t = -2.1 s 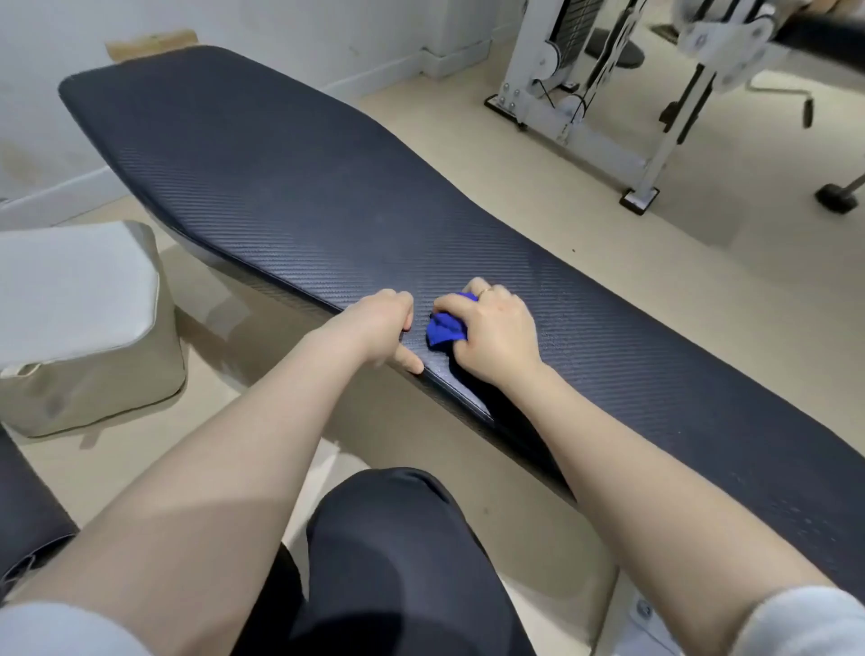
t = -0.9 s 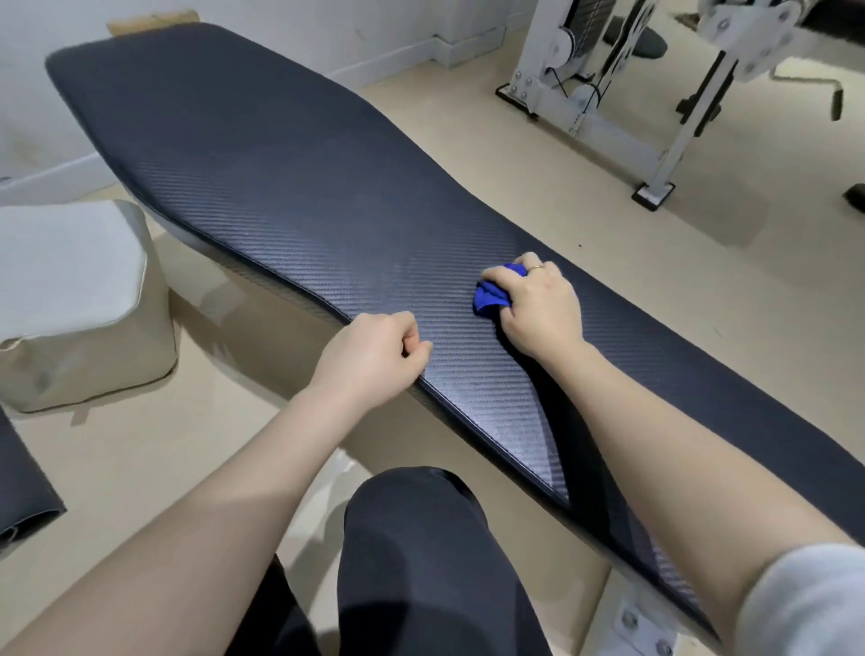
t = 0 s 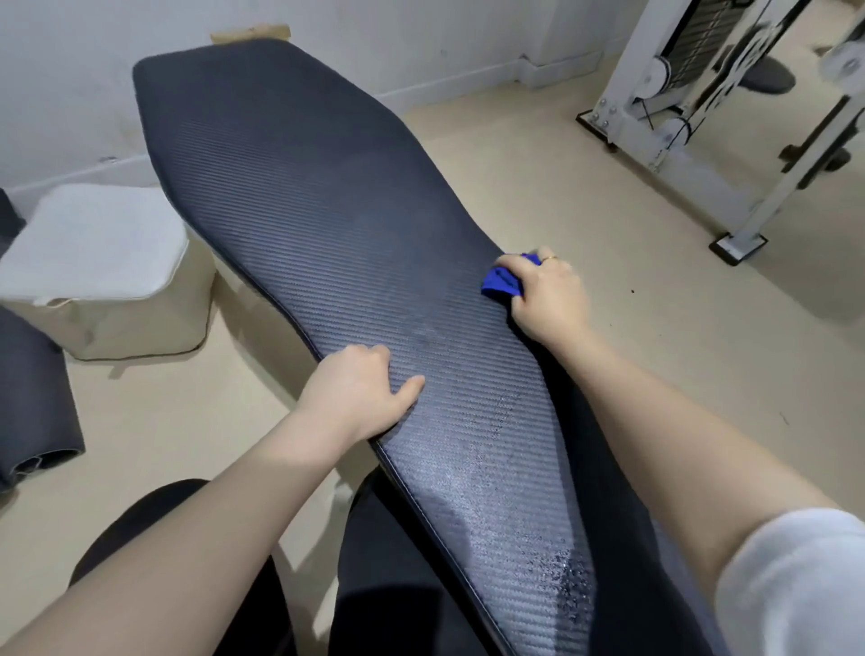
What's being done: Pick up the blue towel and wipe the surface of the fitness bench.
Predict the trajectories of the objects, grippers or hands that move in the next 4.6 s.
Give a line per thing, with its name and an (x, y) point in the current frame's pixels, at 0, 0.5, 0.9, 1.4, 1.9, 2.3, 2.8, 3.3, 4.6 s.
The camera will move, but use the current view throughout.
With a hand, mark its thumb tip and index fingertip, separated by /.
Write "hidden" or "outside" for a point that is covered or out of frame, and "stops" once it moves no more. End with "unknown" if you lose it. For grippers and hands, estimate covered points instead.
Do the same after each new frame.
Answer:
small blue towel: (506, 279) (509, 281) (470, 311) (448, 331) (422, 383) (436, 400) (497, 370) (557, 349) (440, 520)
left hand: (424, 371)/(380, 373) (439, 390)/(379, 375) (436, 387)/(381, 372) (386, 363)/(379, 373) (366, 392)/(334, 372) (383, 403)/(338, 368) (389, 404)/(310, 390) (421, 393)/(337, 363) (397, 481)/(415, 474)
right hand: (522, 290)/(496, 264) (527, 293)/(501, 267) (486, 323)/(462, 297) (464, 335)/(444, 309) (435, 396)/(410, 364) (446, 413)/(424, 384) (510, 383)/(493, 348) (569, 362)/(548, 332) (447, 541)/(434, 503)

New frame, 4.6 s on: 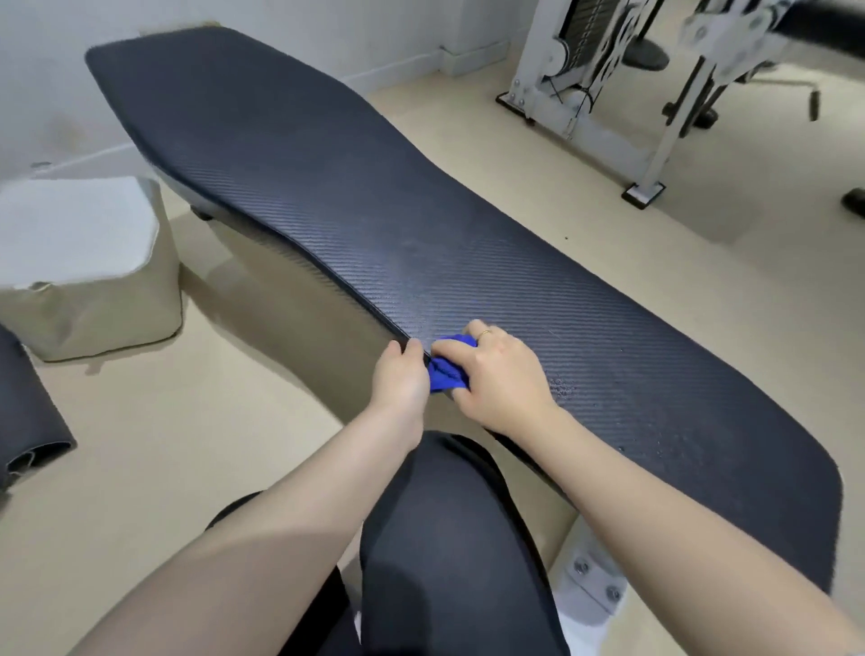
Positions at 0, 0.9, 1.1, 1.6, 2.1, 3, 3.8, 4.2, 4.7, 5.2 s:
small blue towel: (449, 367) (498, 382) (526, 337) (517, 369) (482, 352) (544, 302) (548, 419) (560, 386) (597, 339) (603, 400)
left hand: (411, 344)/(421, 345) (422, 349)/(389, 337) (424, 348)/(392, 336) (420, 349)/(387, 339) (447, 376)/(408, 355) (450, 389)/(411, 360) (453, 385)/(416, 355) (494, 385)/(428, 380) (500, 377)/(435, 380) (497, 379)/(436, 377)
right hand: (458, 379)/(442, 357) (506, 389)/(481, 369) (535, 343)/(525, 317) (525, 370)/(502, 358) (506, 351)/(479, 323) (569, 301)/(534, 283) (572, 417)/(533, 395) (590, 394)/(559, 368) (624, 346)/(592, 317) (625, 401)/(585, 378)

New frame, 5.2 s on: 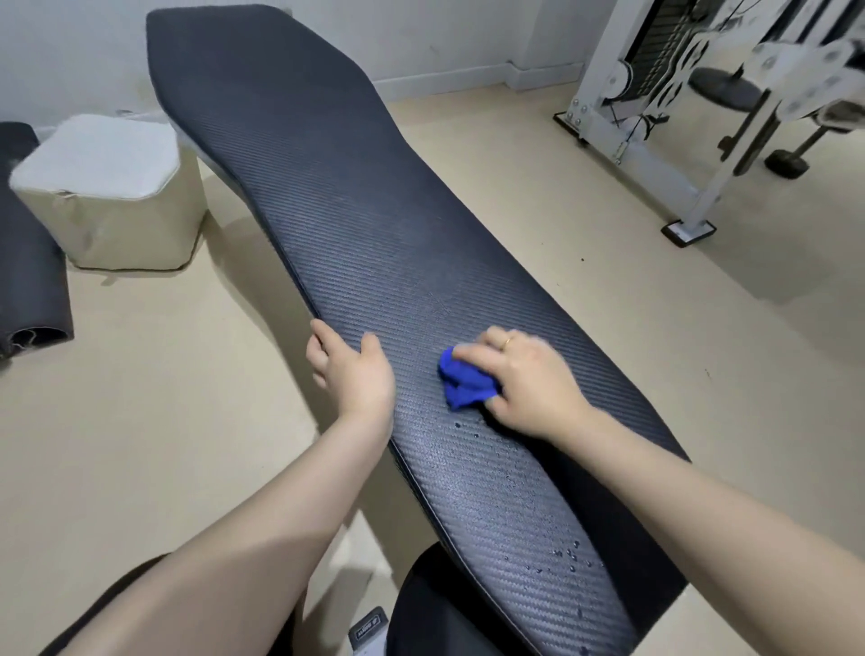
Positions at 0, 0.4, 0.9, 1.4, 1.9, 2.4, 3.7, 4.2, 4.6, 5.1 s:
small blue towel: (465, 380) (425, 461) (464, 404) (534, 352) (557, 310) (568, 329) (517, 383) (481, 401) (443, 425) (472, 463)
left hand: (363, 333)/(312, 319) (392, 415)/(359, 377) (402, 433)/(394, 384) (447, 403)/(432, 347) (497, 418)/(489, 355) (512, 445)/(506, 381) (437, 450)/(394, 380) (406, 490)/(409, 427) (403, 482)/(399, 421) (434, 484)/(405, 427)
right hand: (483, 385)/(457, 355) (441, 461)/(408, 437) (473, 408)/(443, 378) (543, 362)/(526, 326) (571, 321)/(559, 289) (582, 335)/(554, 311) (531, 385)/(504, 366) (490, 403)/(461, 381) (455, 420)/(429, 392) (489, 471)/(468, 429)

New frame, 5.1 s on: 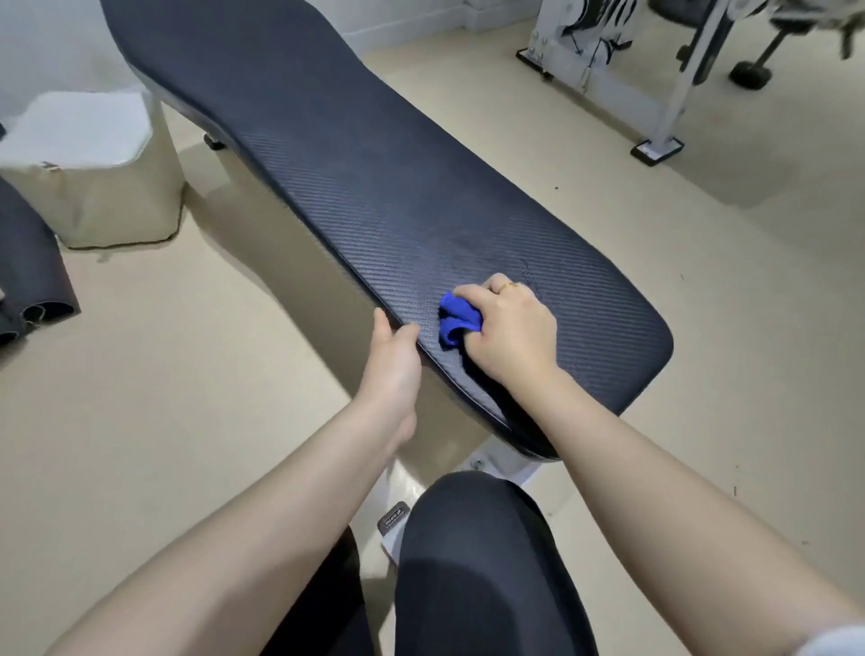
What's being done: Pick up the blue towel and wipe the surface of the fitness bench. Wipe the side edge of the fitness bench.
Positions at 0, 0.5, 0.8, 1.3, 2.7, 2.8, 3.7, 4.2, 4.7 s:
small blue towel: (458, 319) (548, 330) (613, 312) (584, 255) (589, 475) (600, 469) (670, 390) (588, 247) (557, 224)
left hand: (425, 324)/(396, 296) (452, 319)/(387, 321) (452, 315)/(381, 321) (442, 315)/(376, 320) (481, 419)/(462, 379) (482, 415)/(465, 383) (563, 281)/(540, 246) (550, 192)/(528, 213) (512, 192)/(512, 211)
right hand: (472, 321)/(451, 293) (562, 347)/(548, 311) (629, 326)/(614, 287) (604, 268)/(597, 238) (597, 469)/(605, 438) (602, 463)/(620, 442) (670, 382)/(667, 374) (598, 243)/(591, 246) (569, 223)/(564, 230)

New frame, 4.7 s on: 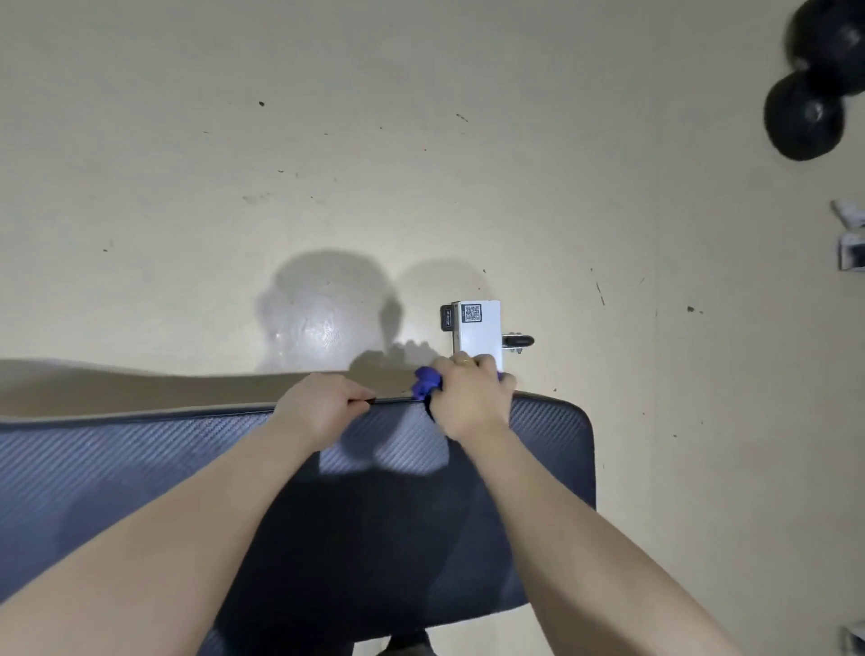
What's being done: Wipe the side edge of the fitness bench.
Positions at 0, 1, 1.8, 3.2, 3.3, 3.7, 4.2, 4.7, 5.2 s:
small blue towel: (428, 383) (356, 381) (276, 385) outside (43, 395) outside outside outside outside
left hand: (365, 398)/(371, 391) (306, 404)/(281, 394) (64, 388)/(107, 363) outside outside outside outside outside outside
right hand: (444, 387)/(434, 372) (375, 380)/(373, 378) (282, 389)/(276, 392) outside (37, 390)/(70, 385) outside outside outside outside

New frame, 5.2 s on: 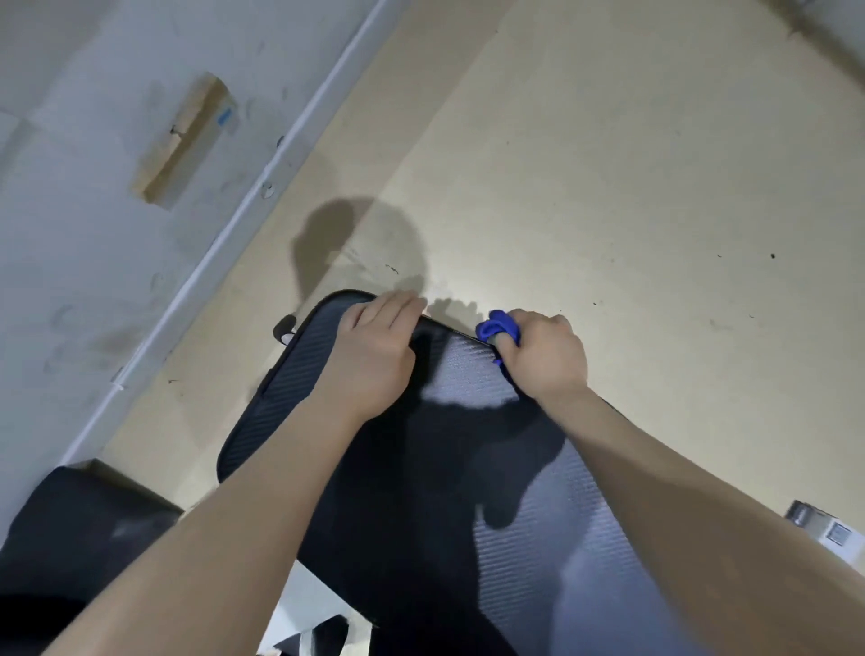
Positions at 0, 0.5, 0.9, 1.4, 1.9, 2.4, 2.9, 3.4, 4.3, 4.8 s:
small blue towel: (497, 329) (344, 277) (266, 346) (224, 418) (219, 618) (178, 629) (230, 541) (273, 566) (365, 638) outside
left hand: (395, 345)/(412, 314) (248, 332)/(256, 301) (171, 376)/(198, 358) (119, 464)/(153, 428) (125, 617)/(164, 593) (178, 655)/(174, 653) (201, 526)/(201, 525) (248, 525)/(254, 545) (333, 588)/(339, 612) outside
right hand: (502, 325)/(509, 332) (353, 278)/(340, 268) (276, 339)/(265, 336) (232, 418)/(230, 411) (227, 606)/(214, 593) (223, 607)/(212, 629) (252, 521)/(239, 509) (276, 567)/(258, 551) outside/(357, 645) outside

